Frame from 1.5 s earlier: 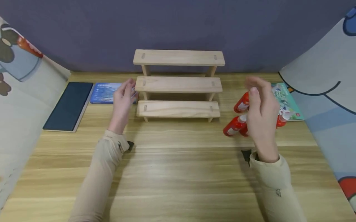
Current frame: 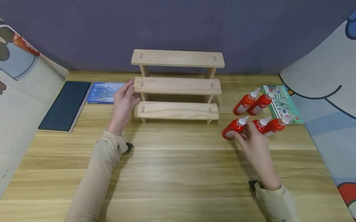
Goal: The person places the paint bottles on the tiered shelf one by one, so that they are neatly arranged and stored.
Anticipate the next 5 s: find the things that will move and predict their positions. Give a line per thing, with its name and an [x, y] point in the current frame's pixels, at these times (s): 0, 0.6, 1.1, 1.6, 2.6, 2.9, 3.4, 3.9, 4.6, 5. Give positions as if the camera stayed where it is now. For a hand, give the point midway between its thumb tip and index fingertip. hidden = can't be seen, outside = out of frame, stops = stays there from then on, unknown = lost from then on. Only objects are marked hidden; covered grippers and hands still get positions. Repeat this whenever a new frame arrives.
red paint bottle with white nozzle: [234, 128] [234, 128] [235, 128] [237, 120] [231, 98] [230, 93] [225, 85] [222, 77] [217, 75] [217, 75]
right hand: [238, 128] [239, 128] [240, 127] [244, 117] [237, 93] [235, 88] [230, 77] [226, 69] [221, 67] [225, 65]

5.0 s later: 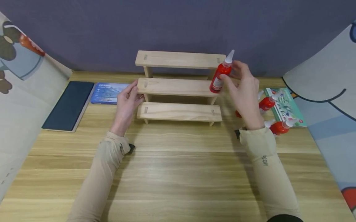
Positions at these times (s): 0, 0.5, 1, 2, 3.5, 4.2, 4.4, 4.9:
red paint bottle with white nozzle: [266, 125] [266, 125] [266, 125] [266, 125] [256, 131] [253, 128] [251, 125] [245, 121]
right hand: [229, 67] [244, 71] [264, 89] [268, 119] [260, 130] [256, 125] [254, 121] [249, 116]

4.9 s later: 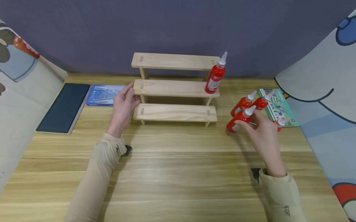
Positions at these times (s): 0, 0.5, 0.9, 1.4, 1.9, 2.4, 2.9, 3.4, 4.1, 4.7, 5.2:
red paint bottle with white nozzle: [239, 120] [234, 115] [228, 112] [222, 108] [212, 102] [205, 97] [200, 92] [188, 83] [181, 77] stops
right hand: [243, 116] [237, 111] [230, 108] [224, 103] [214, 96] [205, 91] [198, 85] [187, 75] [179, 68] [179, 67] [184, 69]

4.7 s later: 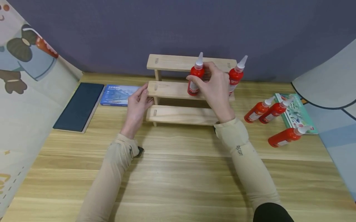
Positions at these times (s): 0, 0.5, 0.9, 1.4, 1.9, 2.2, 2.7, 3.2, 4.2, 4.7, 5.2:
red paint bottle with white nozzle: [285, 137] [285, 137] [285, 137] [285, 137] [285, 137] [285, 137] [285, 137] [285, 137] [285, 137] [297, 138] [297, 139]
right hand: [195, 70] [200, 71] [211, 77] [232, 86] [258, 94] [272, 99] [287, 108] [305, 110] [305, 127] [298, 131] [296, 134]

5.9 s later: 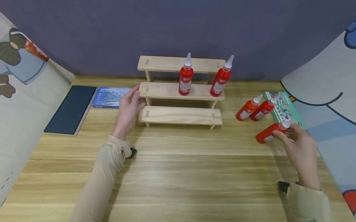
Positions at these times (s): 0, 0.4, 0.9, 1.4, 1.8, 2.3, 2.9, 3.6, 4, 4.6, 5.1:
red paint bottle with white nozzle: [271, 133] [267, 130] [257, 125] [248, 118] [239, 114] [227, 109] [214, 107] [195, 102] [185, 100] [172, 94] [165, 90]
right hand: [281, 131] [278, 126] [269, 119] [257, 111] [247, 107] [234, 103] [219, 100] [198, 94] [187, 92] [172, 85] [163, 80]

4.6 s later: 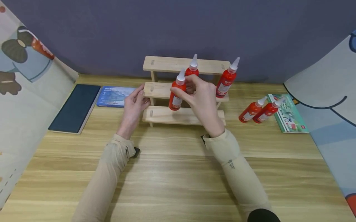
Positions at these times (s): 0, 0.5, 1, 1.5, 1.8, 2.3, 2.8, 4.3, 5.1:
red paint bottle with white nozzle: [177, 94] [170, 90] [162, 85] [155, 80] stops
right hand: [178, 85] [169, 80] [160, 75] [152, 70] [152, 70] [151, 70] [153, 70] [212, 91] [240, 93]

